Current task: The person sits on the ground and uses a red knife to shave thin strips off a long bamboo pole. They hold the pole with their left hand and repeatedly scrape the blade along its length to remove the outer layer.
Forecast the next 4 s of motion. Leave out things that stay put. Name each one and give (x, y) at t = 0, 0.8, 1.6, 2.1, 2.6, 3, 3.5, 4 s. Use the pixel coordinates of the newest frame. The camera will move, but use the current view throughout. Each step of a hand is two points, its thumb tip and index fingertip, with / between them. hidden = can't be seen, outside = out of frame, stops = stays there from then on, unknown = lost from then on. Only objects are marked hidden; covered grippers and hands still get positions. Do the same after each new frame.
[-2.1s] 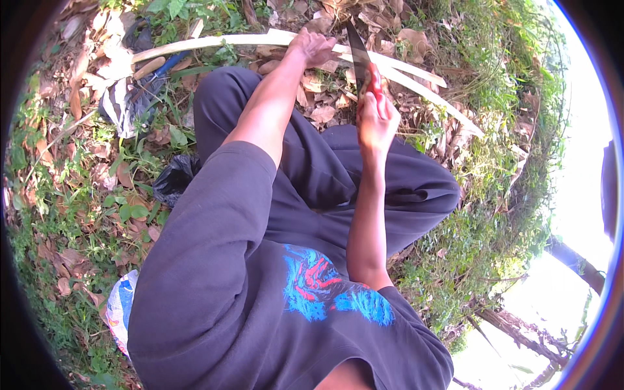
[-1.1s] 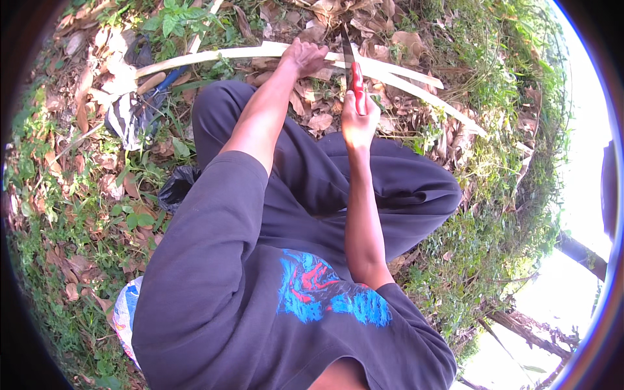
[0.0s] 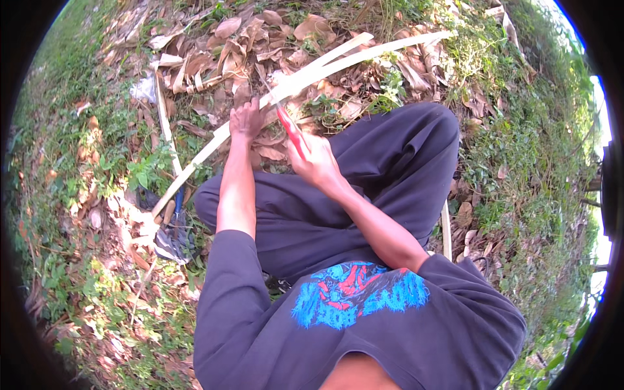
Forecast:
red-handled hand saw: (280, 110) (281, 103) (289, 120) (292, 121) (287, 107) (298, 106) stops
left hand: (268, 111)/(255, 109) (262, 105)/(250, 105) (263, 109)/(252, 105) (266, 108)/(255, 103) (264, 106)/(254, 100) (278, 101)/(262, 95) (264, 91)/(256, 103) (276, 100)/(261, 98)
right hand: (292, 152)/(294, 148) (289, 129)/(292, 128) (299, 158)/(302, 152) (303, 158)/(304, 151) (296, 131)/(303, 136) (320, 135)/(328, 144) (310, 131)/(319, 142) (316, 132)/(325, 143)

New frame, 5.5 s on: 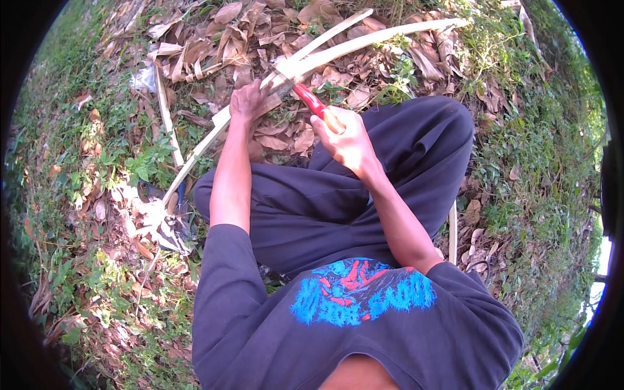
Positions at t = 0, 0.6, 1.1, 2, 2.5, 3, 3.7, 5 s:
red-handled hand saw: (300, 92) (303, 98) (307, 97) (323, 101) (314, 96) (299, 110) (308, 116) (305, 119)
left hand: (272, 84)/(257, 89) (260, 84)/(256, 93) (258, 86)/(256, 95) (270, 86)/(259, 89) (269, 87)/(257, 85) (271, 83)/(264, 90) (264, 85)/(262, 94) (264, 87)/(261, 92)
right hand: (315, 121)/(327, 130) (318, 132)/(331, 142) (326, 125)/(342, 139) (348, 130)/(353, 144) (333, 137)/(337, 147) (316, 149)/(324, 155) (326, 151)/(333, 158) (323, 157)/(328, 163)

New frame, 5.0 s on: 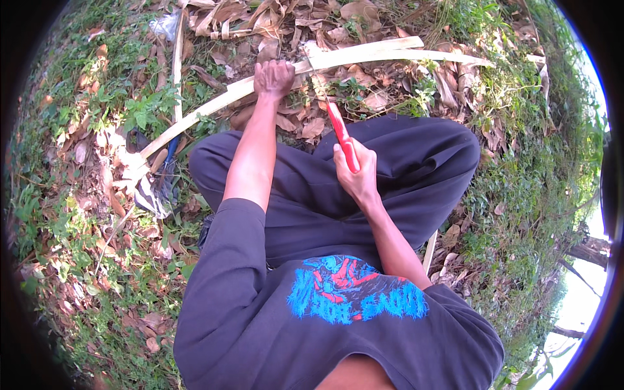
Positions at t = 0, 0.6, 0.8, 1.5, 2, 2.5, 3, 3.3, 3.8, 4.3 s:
red-handled hand saw: (330, 105) (320, 86) (326, 105) (318, 83) (324, 104) (329, 103) (320, 90) (324, 98) (328, 99) (322, 87)
right hand: (337, 147)/(340, 154) (323, 119)/(328, 126) (333, 147)/(335, 145) (322, 122)/(323, 120) (327, 146)/(327, 140) (330, 147)/(332, 143) (322, 130)/(325, 127) (326, 140)/(327, 133) (329, 143)/(329, 137) (327, 129)/(328, 124)

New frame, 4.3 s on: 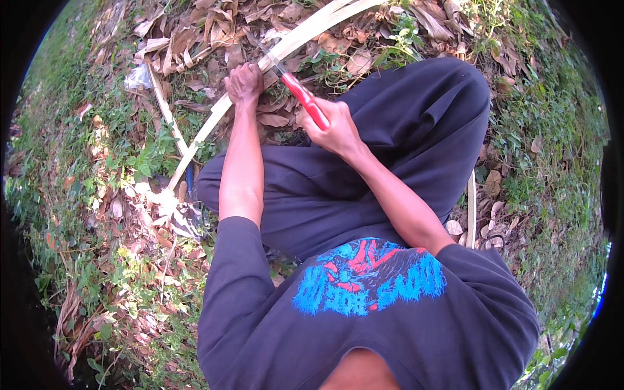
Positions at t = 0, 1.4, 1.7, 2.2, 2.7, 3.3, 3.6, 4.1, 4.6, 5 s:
red-handled hand saw: (286, 77) (289, 79) (304, 94) (301, 82) (275, 66) (277, 67) (340, 35) (369, 27) (353, 52) (325, 67)
long bamboo strip: (262, 66) (271, 62) (272, 60) (270, 60) (267, 58) (264, 58) (269, 57) (269, 58) (273, 58) (274, 60)
shorter bamboo strip: (285, 42) (299, 32) (296, 33) (295, 33) (285, 33) (287, 30) (290, 31) (279, 21) (286, 31) (284, 33)
left hand: (252, 65)/(251, 72) (256, 63)/(255, 69) (252, 62)/(253, 69) (253, 60)/(253, 66) (254, 60)/(252, 69) (265, 63)/(254, 56) (266, 66)/(256, 56) (253, 63)/(248, 53) (262, 68)/(253, 57) (263, 61)/(255, 58)
right hand: (307, 116)/(308, 110) (311, 117)/(316, 115) (321, 137)/(324, 133) (322, 121)/(327, 122) (292, 101)/(297, 101) (299, 104)/(304, 103) (357, 76)/(357, 82) (397, 84)/(390, 78) (383, 104)/(377, 100) (357, 110)/(355, 108)

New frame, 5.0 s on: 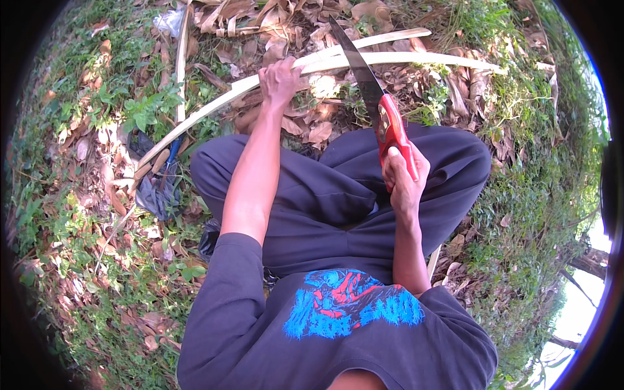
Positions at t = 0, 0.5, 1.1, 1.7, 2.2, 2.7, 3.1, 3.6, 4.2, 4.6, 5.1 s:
red-handled hand saw: (380, 100) (378, 104) (356, 90) (356, 83) (356, 87) (355, 88) (354, 85) (361, 103) (351, 109) (352, 95) (347, 96)
left hand: (301, 67)/(294, 60) (304, 69)/(297, 63) (310, 74)/(301, 57) (334, 107)/(328, 93) (327, 107)/(318, 101) (326, 107)/(319, 100) (277, 65)/(267, 56) (279, 67)/(270, 71) (280, 67)/(270, 74) stops
right hand: (392, 148)/(388, 145) (394, 146)/(389, 151) (370, 118)/(371, 127) (364, 121)/(362, 125) (357, 122)/(354, 125) (355, 123)/(353, 126) (356, 125)/(353, 128) (367, 144)/(370, 156) (364, 152)/(368, 165) (372, 129)/(377, 145) (357, 132)/(360, 144)

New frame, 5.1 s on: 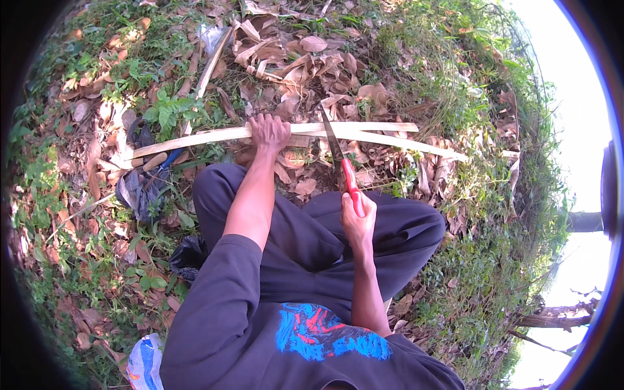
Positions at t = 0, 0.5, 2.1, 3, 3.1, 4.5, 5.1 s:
red-handled hand saw: (343, 162) (342, 159) (355, 162) (377, 101) (378, 99) (397, 87) (389, 163)
long bamboo strip: (297, 132) (290, 128) (283, 118) (293, 122) (295, 121) (301, 135) (296, 125)
shorter bamboo strip: (334, 126) (334, 125) (341, 119) (341, 120) (343, 119) (330, 129) (326, 116)
left hand: (284, 123)/(274, 125) (280, 120)/(271, 124) (291, 129)/(293, 119) (302, 127)/(301, 120) (303, 127)/(303, 120) (306, 141)/(307, 134) (297, 118)/(293, 112)
right hand: (344, 192)/(344, 202) (340, 189)/(339, 198) (348, 190)/(347, 190) (373, 65)/(371, 75) (373, 61)/(370, 72) (413, 102)/(408, 103) (403, 206)/(399, 204)

